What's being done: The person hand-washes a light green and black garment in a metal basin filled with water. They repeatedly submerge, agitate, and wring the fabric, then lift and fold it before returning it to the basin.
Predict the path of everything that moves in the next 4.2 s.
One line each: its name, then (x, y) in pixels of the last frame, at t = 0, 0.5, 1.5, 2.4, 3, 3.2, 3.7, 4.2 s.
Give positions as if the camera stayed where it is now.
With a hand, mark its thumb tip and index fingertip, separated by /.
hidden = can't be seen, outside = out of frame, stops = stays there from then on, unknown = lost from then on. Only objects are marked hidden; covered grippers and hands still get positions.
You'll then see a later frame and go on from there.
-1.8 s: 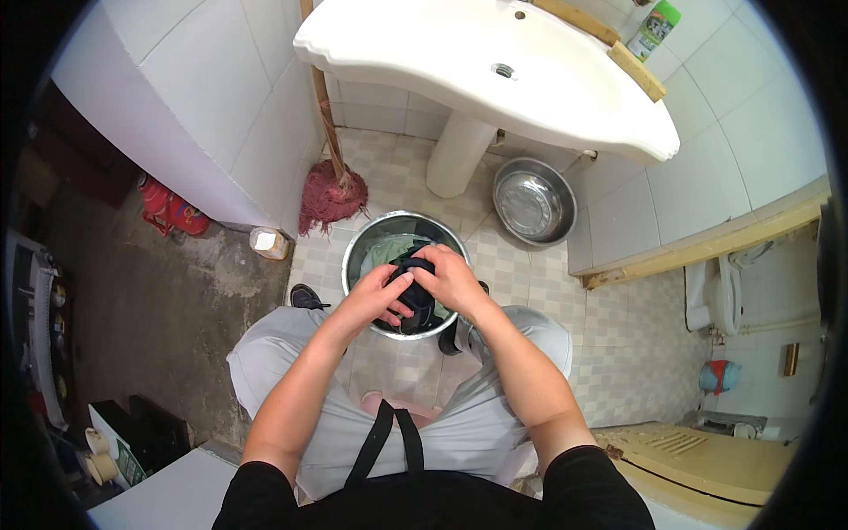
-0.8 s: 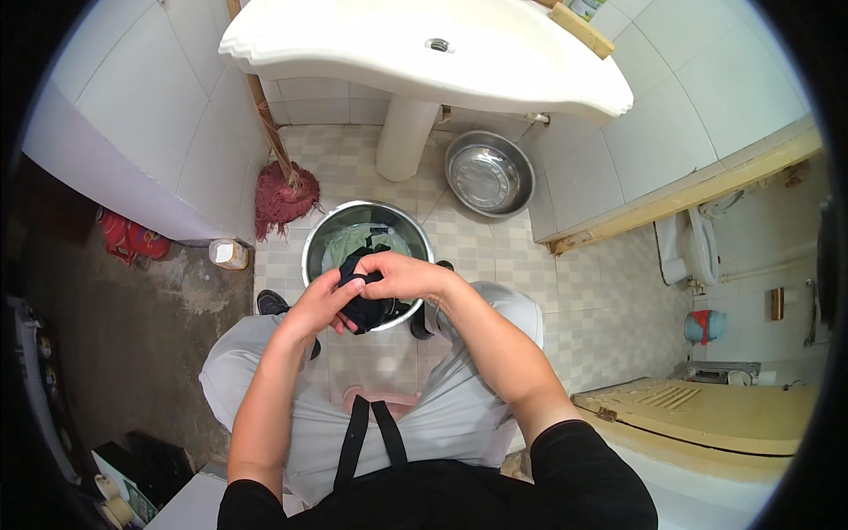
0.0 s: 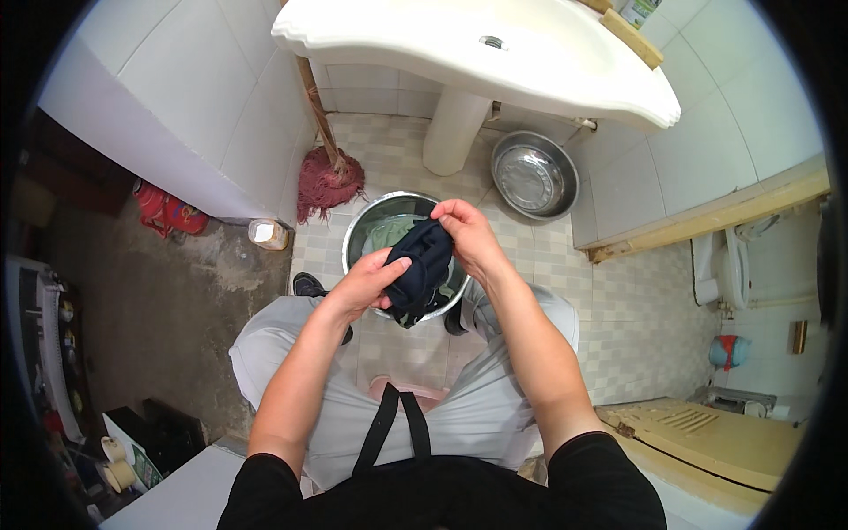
light green and black garment: (413, 262) (392, 269) (412, 254) (399, 271) (407, 244) (404, 257) (419, 271) (408, 272)
left hand: (408, 261)/(411, 269) (401, 266)/(406, 275) (391, 242)/(400, 241) (368, 235)/(383, 223) (320, 276)/(331, 266) (287, 299)/(296, 290) (287, 339)/(300, 327) (306, 371)/(306, 350)
right hand: (436, 221)/(427, 217) (394, 311)/(391, 243) (415, 222)/(419, 223) (474, 115)/(476, 103) (438, 200)/(450, 186) (437, 230)/(449, 219) (437, 240)/(444, 231) (415, 241)/(418, 239)

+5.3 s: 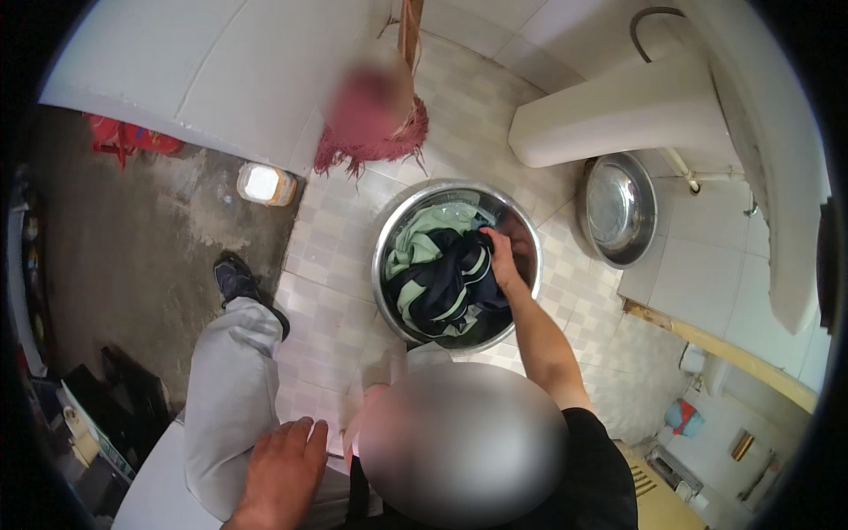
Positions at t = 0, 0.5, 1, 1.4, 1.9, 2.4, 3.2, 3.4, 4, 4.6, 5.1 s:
right hand: (483, 243)/(482, 227) (475, 249)/(473, 243) (479, 264)/(478, 245) (488, 243)/(500, 224) (486, 236)/(484, 233) (483, 251)/(477, 239) (482, 237)/(488, 227) (478, 235)/(483, 222) (481, 261)/(479, 227) (478, 271)/(475, 239) (499, 277)/(488, 237)

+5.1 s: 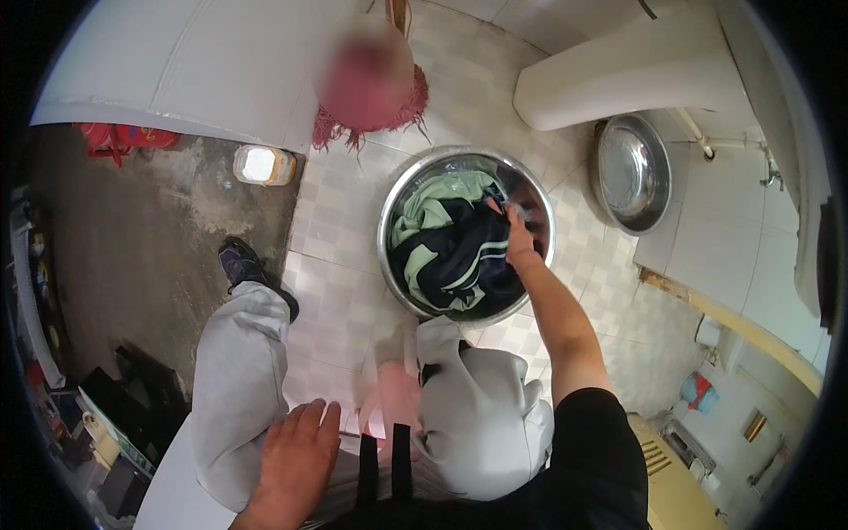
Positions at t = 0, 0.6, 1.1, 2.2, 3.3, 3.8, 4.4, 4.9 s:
light green and black garment: (453, 242) (450, 244) (447, 242) (459, 245) (500, 324) (504, 333) (493, 314) (499, 323)
left hand: (332, 442)/(332, 410) (328, 439)/(332, 410) (336, 444)/(337, 414) (343, 443)/(345, 414) (478, 359)/(480, 348) (513, 296)/(522, 311) (501, 288)/(490, 280) (502, 297)/(509, 299)
right hand: (511, 247)/(498, 206) (491, 228)/(492, 198) (477, 238)/(477, 207) (526, 254)/(536, 245) (550, 317)/(562, 267) (509, 367)/(516, 333) (529, 340)/(533, 299) (510, 367)/(530, 347)

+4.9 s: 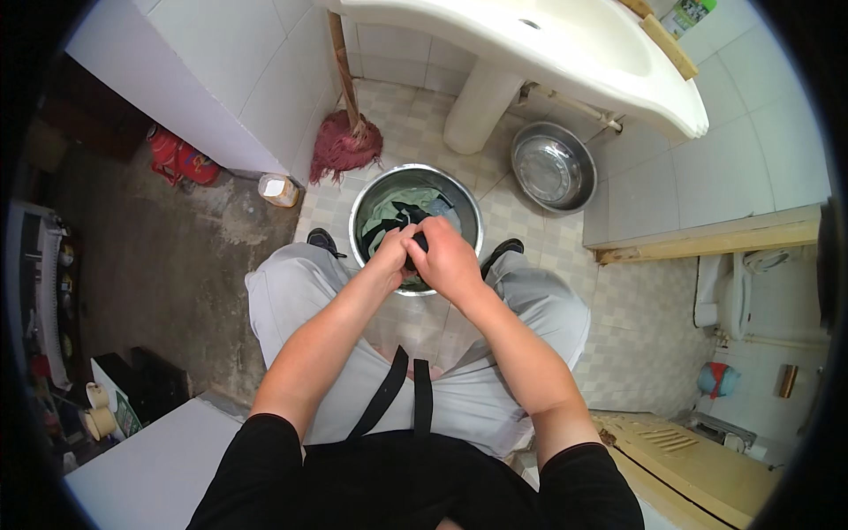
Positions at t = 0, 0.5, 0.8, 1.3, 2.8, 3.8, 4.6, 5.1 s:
light green and black garment: (408, 232) (443, 224) (448, 228) (416, 260) (422, 225) (434, 223) (415, 241) (436, 217)
left hand: (415, 225)/(425, 233) (415, 212)/(431, 232) (407, 214)/(421, 229) (426, 247)/(424, 251) (419, 234)/(425, 223) (401, 231)/(406, 225) (394, 233)/(404, 224) (408, 243)/(417, 233)
right hand: (408, 242)/(424, 234) (514, 177)/(502, 184) (531, 177)/(507, 182) (396, 317)/(395, 318) (473, 174)/(463, 168) (497, 181)/(488, 179) (426, 252)/(416, 231) (493, 159)/(490, 163)

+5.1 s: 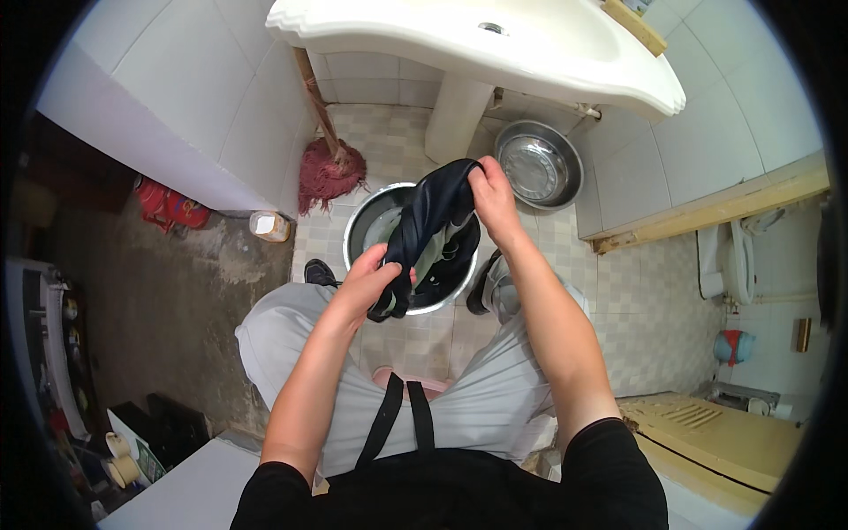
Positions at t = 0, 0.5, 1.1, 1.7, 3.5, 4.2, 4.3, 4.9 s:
light green and black garment: (424, 236) (421, 241) (413, 263) (413, 254) (420, 244) (413, 244) (411, 252) (409, 259)
left hand: (400, 266)/(408, 255) (398, 245)/(405, 249) (396, 266)/(402, 259) (391, 264)/(396, 258) (380, 243)/(393, 245) (388, 261)/(393, 266) (395, 266)/(398, 268) (387, 271)/(392, 271)
right hand: (473, 170)/(471, 173) (439, 204)/(441, 204) (426, 232)/(419, 229) (432, 281)/(434, 271) (431, 217)/(428, 212) (397, 282)/(395, 279) (407, 271)/(404, 269) (433, 290)/(420, 285)

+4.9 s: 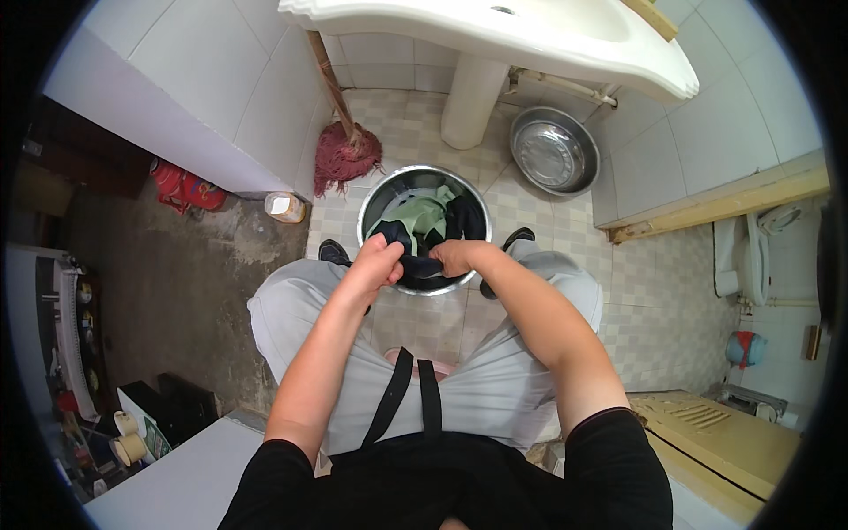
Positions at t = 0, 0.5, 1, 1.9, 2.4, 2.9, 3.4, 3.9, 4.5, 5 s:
left hand: (399, 249)/(403, 248) (395, 245)/(400, 246) (413, 250)/(417, 254) (410, 251)/(413, 253) (407, 239)/(408, 238) (402, 235)/(401, 240) (400, 237)/(398, 240) (390, 236)/(383, 237) (409, 250)/(406, 248) (434, 272)/(444, 269)
right hand: (445, 271)/(432, 266) (472, 226)/(467, 217) (428, 214)/(415, 193) (415, 289)/(399, 229) (401, 252)/(398, 184) (405, 253)/(393, 220) (441, 238)/(432, 224) (416, 213)/(412, 212) (418, 228)/(416, 221) (410, 236)/(425, 252)

